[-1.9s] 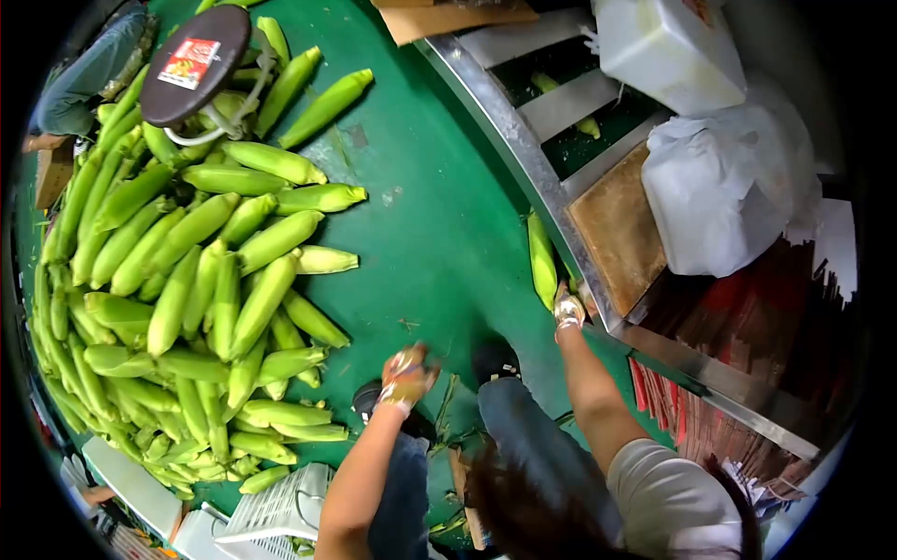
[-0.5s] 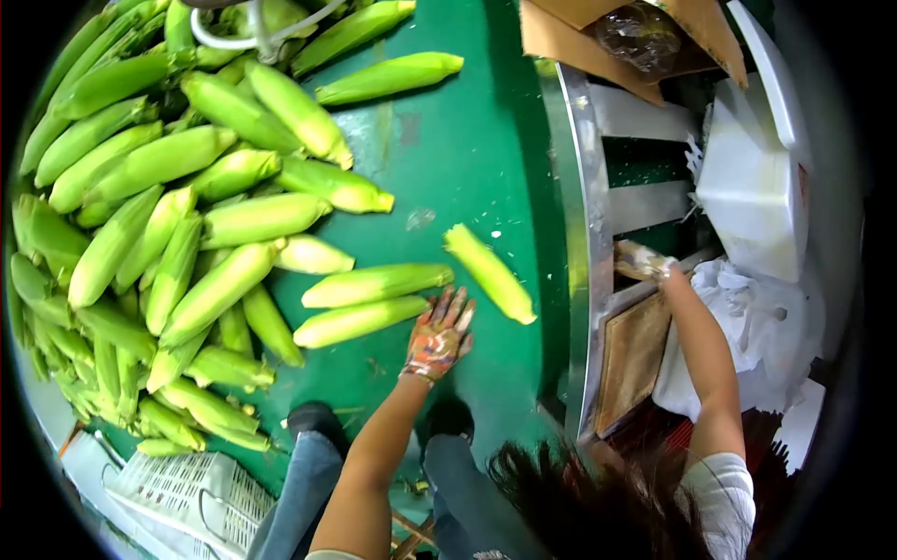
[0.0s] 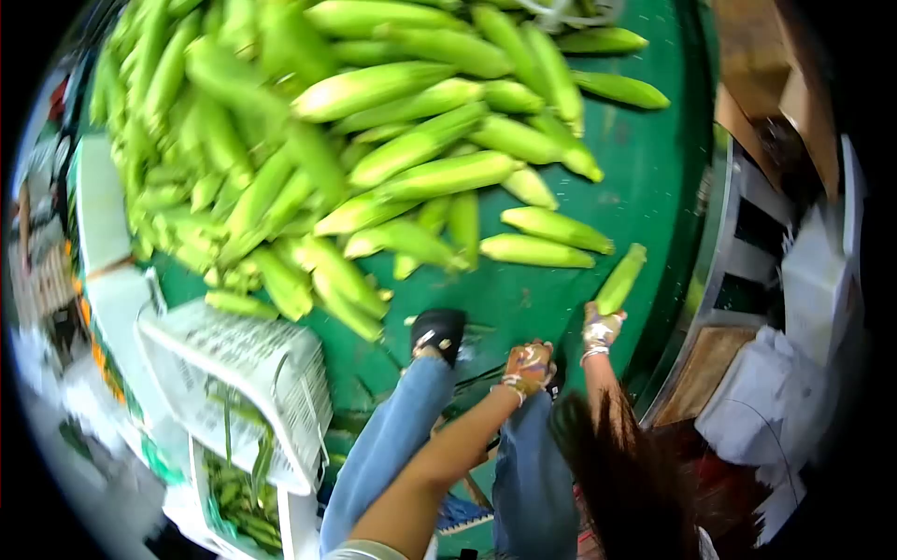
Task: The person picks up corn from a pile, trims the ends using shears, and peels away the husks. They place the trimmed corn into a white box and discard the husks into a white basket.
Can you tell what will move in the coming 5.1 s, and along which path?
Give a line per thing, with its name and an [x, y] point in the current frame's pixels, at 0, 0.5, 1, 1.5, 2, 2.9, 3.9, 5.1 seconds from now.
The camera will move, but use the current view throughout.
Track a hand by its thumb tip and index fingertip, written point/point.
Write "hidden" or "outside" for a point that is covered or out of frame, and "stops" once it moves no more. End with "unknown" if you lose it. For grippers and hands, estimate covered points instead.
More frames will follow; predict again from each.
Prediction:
red-handled pruning shears: hidden hidden [257, 467] [257, 467] [257, 467] [205, 538] [262, 496] [211, 479]
small wooden folding stool with woven seat: [465, 501] [392, 532] [390, 545] [408, 506] [391, 503] stops
ear of corn in green husk: hidden hidden [270, 484] [270, 484] [305, 446] [228, 532] [209, 519] [209, 505]
left hand: [551, 369]/[546, 354] [346, 527]/[343, 518] outside [243, 500]/[249, 496] [283, 453]/[292, 449] [223, 540]/[220, 530] [197, 523]/[192, 512] [181, 496]/[184, 493]
right hand: [591, 303]/[610, 308] [394, 444]/[391, 436] [380, 527]/[383, 520] [416, 502]/[422, 495] [263, 535]/[262, 530] [215, 548]/[197, 529] [251, 504]/[254, 493] [221, 503]/[211, 474]

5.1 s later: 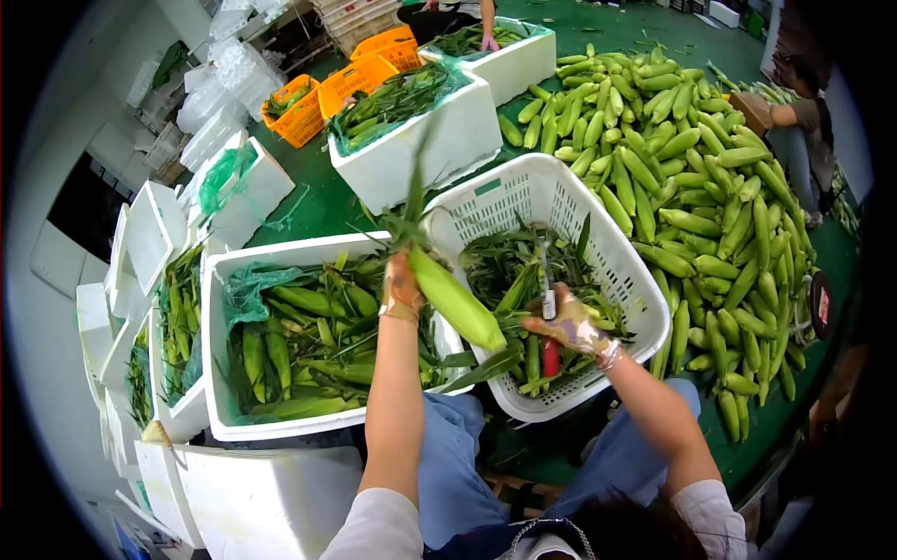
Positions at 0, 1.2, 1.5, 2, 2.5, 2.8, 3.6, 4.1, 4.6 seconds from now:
red-handled pruning shears: [548, 301] [553, 343] [544, 364] [565, 344] [603, 358] [693, 315] [621, 338] [555, 340] [561, 334]
ear of corn in green husk: [451, 297] [466, 341] [483, 361] [545, 343] [593, 353] [674, 314] hidden hidden hidden
left hand: [410, 235]/[424, 241] [493, 320]/[489, 309] [479, 340]/[505, 350] [529, 304]/[544, 302] [575, 298]/[594, 309] [470, 250]/[482, 246] [578, 318]/[590, 313] [529, 334]/[539, 316] [296, 291]/[290, 292]
right hand: [525, 325]/[544, 298] [545, 330]/[536, 334] [543, 372]/[525, 382] [562, 343]/[558, 358] [597, 377]/[598, 353] [687, 329]/[689, 333] [622, 360]/[610, 386] [548, 365]/[514, 366] [538, 346]/[523, 344]

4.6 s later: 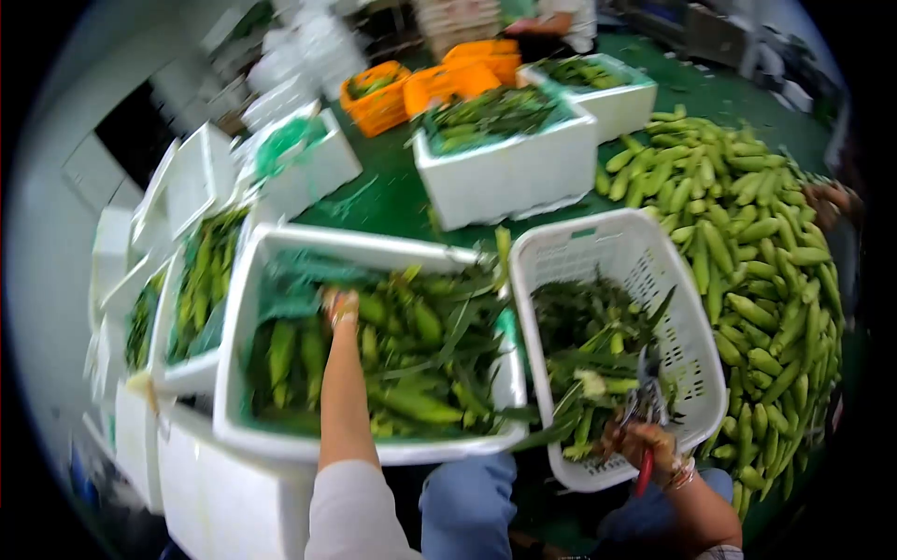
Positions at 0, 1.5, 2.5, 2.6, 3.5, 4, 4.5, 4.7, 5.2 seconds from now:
red-handled pruning shears: [649, 413] [634, 404] [641, 413] [637, 406] [659, 397] [655, 409] [660, 423] [672, 396] [674, 423]
ear of corn in green husk: hidden [594, 338] [621, 358] [626, 356] [568, 363] [616, 375] [585, 414] [589, 410] [612, 424]
left hand: [351, 291]/[341, 290] [575, 321]/[596, 311] [625, 321]/[605, 298] [634, 333]/[609, 302] [547, 280]/[569, 303] [639, 362]/[623, 339] [603, 426]/[599, 374] [595, 433]/[599, 380] [607, 436]/[626, 421]
right hand: [638, 427]/[619, 421] [614, 408]/[658, 370] [637, 410]/[641, 407] [634, 405]/[634, 407] [643, 406]/[674, 385] [640, 427]/[642, 396] [645, 435]/[645, 407] [660, 404]/[653, 413] [662, 440]/[656, 438]

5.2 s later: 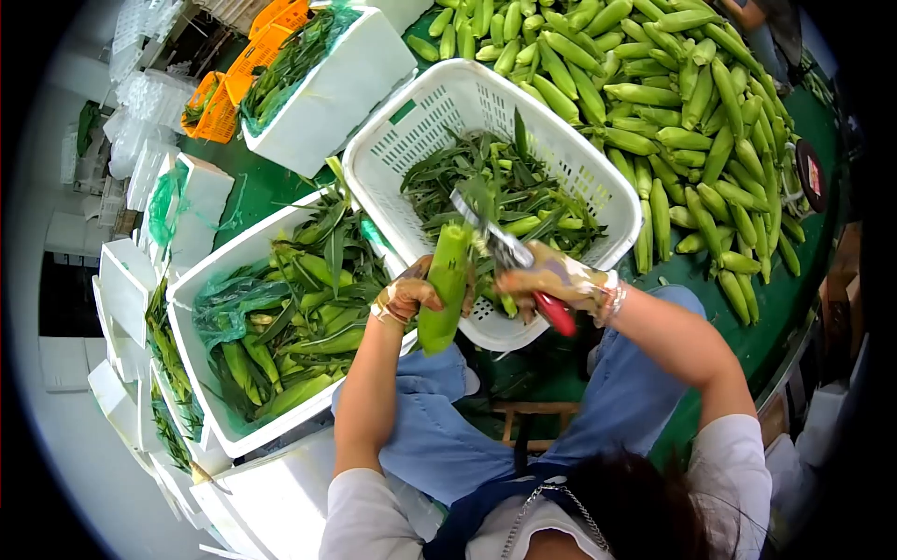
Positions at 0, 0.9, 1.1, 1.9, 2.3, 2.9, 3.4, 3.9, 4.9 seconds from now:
red-handled pruning shears: [513, 259] [718, 122] [715, 116] [482, 251] [485, 240] [523, 253] [527, 246] [518, 273] [511, 293]
ear of corn in green husk: [444, 287] [697, 103] hidden hidden hidden hidden hidden hidden hidden
ear of corn in green husk: hidden [316, 269] [301, 258] [419, 229] [428, 219] [432, 254] [492, 240] [461, 300] [422, 314]
left hand: [435, 303]/[470, 275] [305, 276]/[302, 281] [310, 255]/[296, 270] [357, 231]/[373, 228] [391, 218]/[403, 216] [390, 200]/[367, 208] [481, 231]/[475, 226] [468, 261]/[468, 251] [404, 345]/[458, 294]
right hand: [498, 286]/[504, 282] [704, 117]/[717, 120] [707, 112]/[712, 116] [483, 269]/[495, 220] [495, 261]/[492, 209] [496, 280]/[507, 243] [508, 253]/[501, 252] [497, 293]/[509, 251] [501, 331]/[483, 291]

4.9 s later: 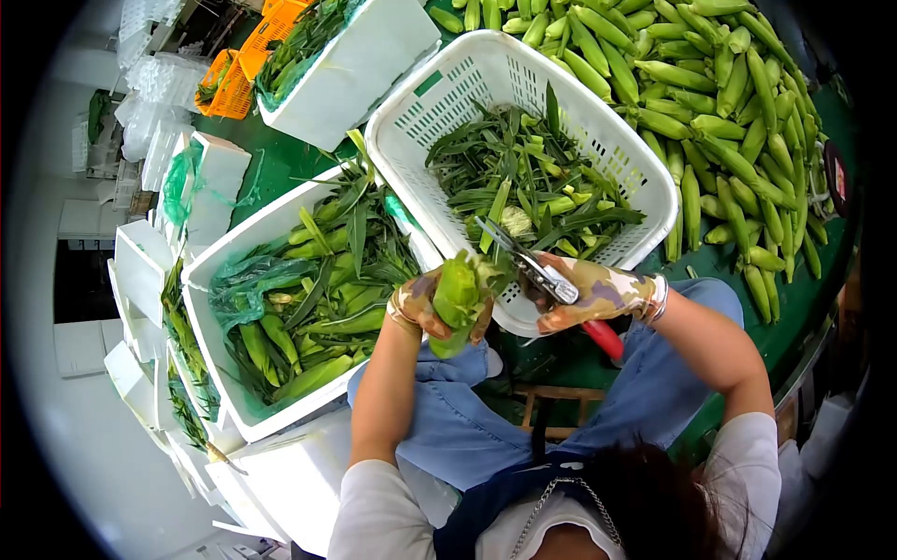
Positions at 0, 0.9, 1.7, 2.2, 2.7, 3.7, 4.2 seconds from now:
red-handled pruning shears: [552, 284] [738, 131] [691, 190] [643, 251] [599, 249] [498, 246] [521, 230]
ear of corn in green husk: [455, 304] [710, 108] hidden hidden hidden hidden hidden
ear of corn in green husk: hidden hidden [322, 288] hidden hidden [409, 173] [408, 192]
left hand: [435, 337]/[495, 283] [499, 151]/[495, 136] [307, 283]/[309, 295] [312, 276]/[300, 278] unknown
right hand: [541, 326]/[521, 280] [736, 121]/[730, 122] [672, 193]/[671, 189] [619, 258]/[647, 210] unknown

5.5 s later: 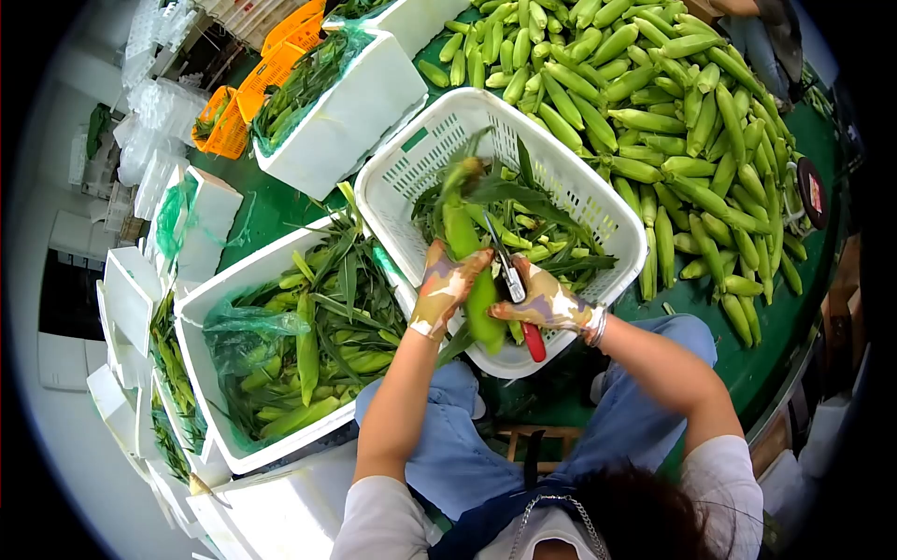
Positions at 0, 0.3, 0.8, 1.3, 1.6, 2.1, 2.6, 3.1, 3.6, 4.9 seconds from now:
red-handled pruning shears: [513, 286] [534, 288] [526, 313] [536, 274] [551, 281] [716, 115] [525, 313] [507, 314] [563, 276] [533, 283]
ear of corn in green husk: [471, 269] [455, 313] [434, 302] [465, 306] [500, 242] hidden hidden hidden hidden hidden
ear of corn in green husk: [307, 347] [307, 347] [307, 347] [307, 347] [307, 347] [295, 326] [302, 282] [439, 251] [406, 273] [447, 317]
left hand: [483, 252]/[462, 231] [472, 281]/[464, 266] [442, 298]/[456, 279] [469, 282]/[482, 274] [471, 207]/[487, 199] [307, 330]/[304, 338] [266, 272]/[282, 255] [368, 240]/[391, 230] [358, 231]/[356, 233] [465, 300]/[464, 280]
right hand: [495, 311]/[499, 263] [521, 318]/[515, 264] [511, 342]/[507, 312] [509, 288]/[513, 274] [523, 293]/[531, 261] [715, 103]/[702, 108] [498, 348]/[508, 287] [490, 326]/[528, 281] [548, 294]/[565, 270] [526, 313]/[516, 273]

